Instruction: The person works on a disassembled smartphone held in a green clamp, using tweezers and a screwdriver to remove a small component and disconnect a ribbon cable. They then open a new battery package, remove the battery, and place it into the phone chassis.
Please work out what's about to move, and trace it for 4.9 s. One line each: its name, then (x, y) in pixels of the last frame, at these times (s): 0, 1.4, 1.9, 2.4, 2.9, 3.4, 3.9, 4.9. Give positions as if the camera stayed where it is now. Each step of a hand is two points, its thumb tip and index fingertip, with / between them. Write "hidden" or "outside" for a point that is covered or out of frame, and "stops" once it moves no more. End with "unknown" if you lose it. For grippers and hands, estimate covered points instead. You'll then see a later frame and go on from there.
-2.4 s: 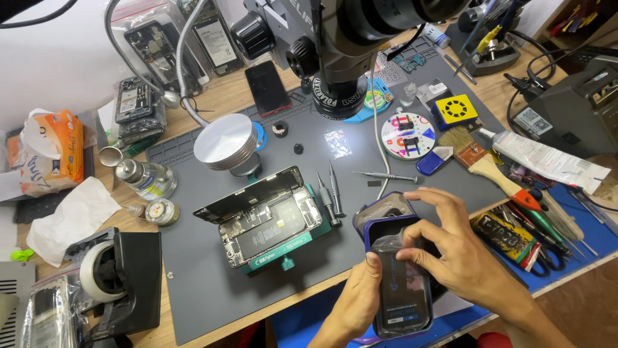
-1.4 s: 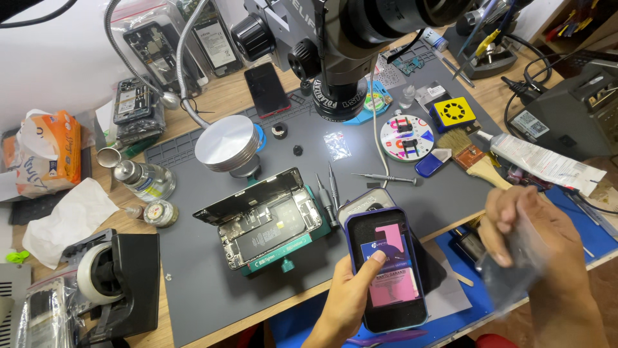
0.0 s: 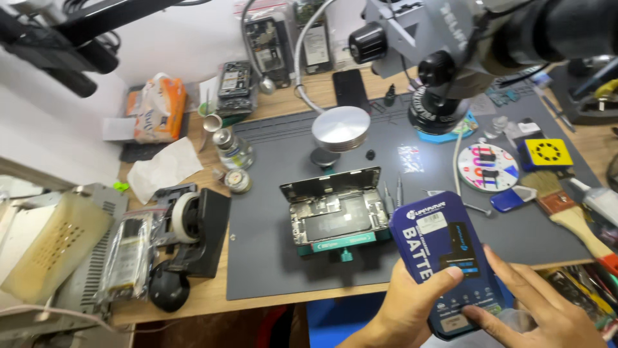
blue battery tin: (445, 263) (431, 255) (368, 276) (117, 133) (194, 140) (186, 139) stops
black L-shaped replacement battery: hidden hidden hidden hidden hidden (388, 299) (385, 287) (432, 271)
clear plastic battery sleeve: hidden hidden hidden hidden hidden (391, 289) (389, 280) (433, 274)
left hand: (457, 270)/(457, 248) (421, 266)/(423, 240) (339, 305)/(319, 262) (123, 150)/(105, 137) (187, 141)/(173, 130) (159, 215)/(169, 202) (374, 262)/(378, 239) (418, 293)/(413, 310)
right hand: (472, 314)/(486, 248) (457, 295)/(454, 298) (476, 300)/(471, 295) unknown

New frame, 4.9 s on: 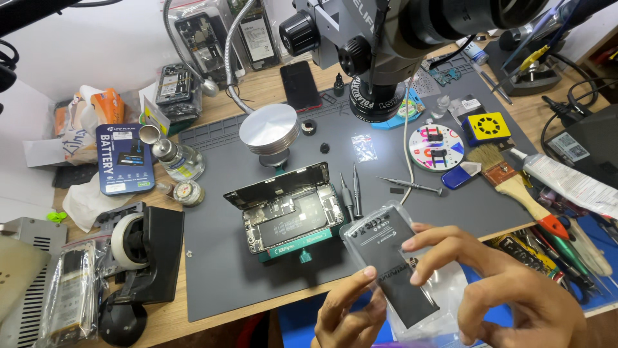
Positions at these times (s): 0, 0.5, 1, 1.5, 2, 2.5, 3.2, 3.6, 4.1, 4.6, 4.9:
black L-shaped replacement battery: (394, 271) (406, 287) (388, 288) (380, 287) (380, 286) (380, 286) (379, 292) (372, 290) (367, 292) (371, 284) (367, 271)
clear plastic battery sleeve: (396, 273) (403, 277) (388, 278) (382, 274) (379, 249) (378, 273) (373, 279) (372, 278) (376, 280) (376, 277) (368, 265)
left hand: (386, 292)/(381, 311) (385, 280)/(383, 253) (356, 258)/(368, 241) (354, 256)/(364, 259) (376, 269)/(373, 271) (340, 268)/(343, 275) (338, 264)/(351, 248) (365, 280)/(358, 265) (381, 299)/(363, 278) (368, 285)/(371, 270) (346, 273)/(357, 259)
right hand: (471, 324)/outside (414, 231)/(407, 222) (403, 228)/(402, 218) (401, 232)/(393, 225) (376, 268)/(378, 268) (447, 204)/(439, 210) (460, 228)/(437, 219) (437, 312)/(397, 282) (402, 286)/(385, 277) (395, 257)/(395, 266) (395, 242)/(392, 248)

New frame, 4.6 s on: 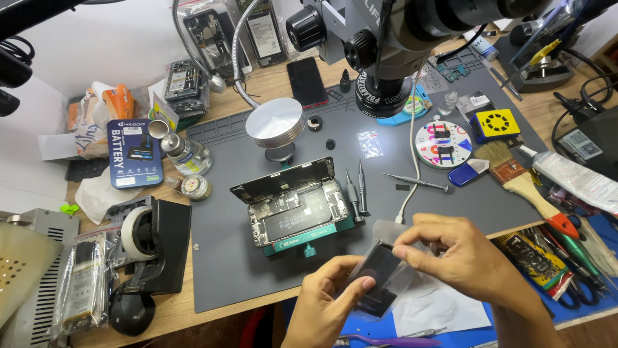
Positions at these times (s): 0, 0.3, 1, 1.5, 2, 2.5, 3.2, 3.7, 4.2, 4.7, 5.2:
black L-shaped replacement battery: (375, 277) (371, 264) (370, 279) (374, 252) (383, 228) (354, 233) (354, 235) (353, 227) (356, 289) (337, 245) (327, 233)
clear plastic battery sleeve: (380, 271) (373, 259) (372, 273) (364, 254) (339, 246) (306, 249) (233, 262) (214, 243) (225, 250) stops
left hand: (371, 278)/(375, 264) (350, 267)/(362, 253) (348, 273)/(359, 265) (316, 262)/(313, 235) (313, 273)/(312, 246) (371, 276)/(363, 264) (223, 276)/(246, 250) (162, 263)/(135, 260) (317, 293)/(318, 252) (315, 272)/(309, 244) (308, 270)/(304, 242)
right hand: (399, 251)/(400, 260) (400, 237)/(396, 243) (390, 258)/(400, 265) (405, 223)/(410, 235) (415, 204)/(420, 219) (391, 211)/(395, 232) (391, 214)/(396, 235) (390, 210)/(397, 233) (397, 265)/(382, 254) (387, 229)/(371, 222) (398, 224)/(388, 216)

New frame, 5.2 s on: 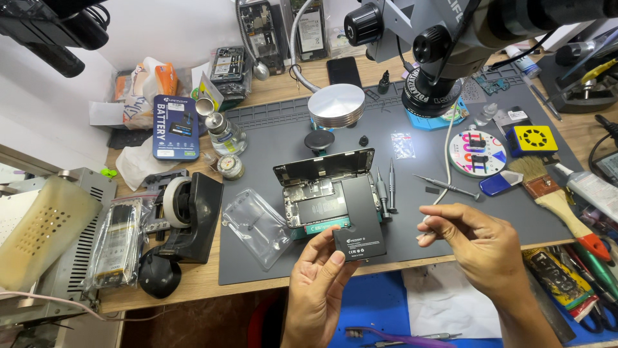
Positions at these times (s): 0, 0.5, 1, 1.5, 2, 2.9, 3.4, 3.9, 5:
black L-shaped replacement battery: (360, 221) (356, 220) (367, 233) (387, 253) (386, 241) (357, 263) (350, 266) (345, 246) (336, 246)
left hand: (339, 254)/(336, 228) (338, 256)/(333, 230) (352, 265)/(341, 245) (374, 280)/(378, 283) (359, 273)/(332, 238) (338, 254)/(342, 235) (344, 254)/(347, 234) (331, 247)/(339, 228) (322, 245)/(320, 223)
right hand: (433, 220)/(423, 212) (452, 225)/(434, 218) (417, 248)/(399, 226) (424, 258)/(444, 274) (422, 230)/(436, 256) (365, 289)/(373, 302) (374, 262)/(381, 276) (377, 248)/(384, 270) (366, 249)/(383, 270)

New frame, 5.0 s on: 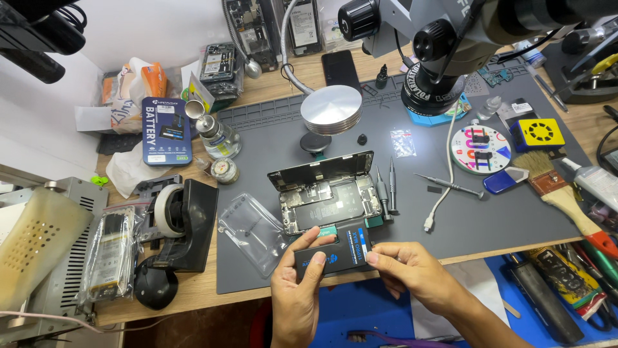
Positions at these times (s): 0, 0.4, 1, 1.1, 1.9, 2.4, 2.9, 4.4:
black L-shaped replacement battery: (336, 253) (336, 251) (334, 239) (331, 225) (335, 206) (339, 204) (341, 204) (248, 211)
left hand: (321, 254)/(318, 229) (324, 259)/(308, 227) (332, 259)/(320, 230) (329, 246)/(317, 218) (330, 228)/(322, 201) (333, 223)/(329, 198) (337, 222)/(331, 199) (248, 222)/(251, 215)
right hand: (367, 255)/(385, 276) (369, 252)/(371, 272) (375, 250)/(353, 261) (378, 253)/(358, 260) (385, 225)/(374, 203) (379, 225)/(369, 197) (378, 224)/(370, 197) (425, 206)/(438, 211)

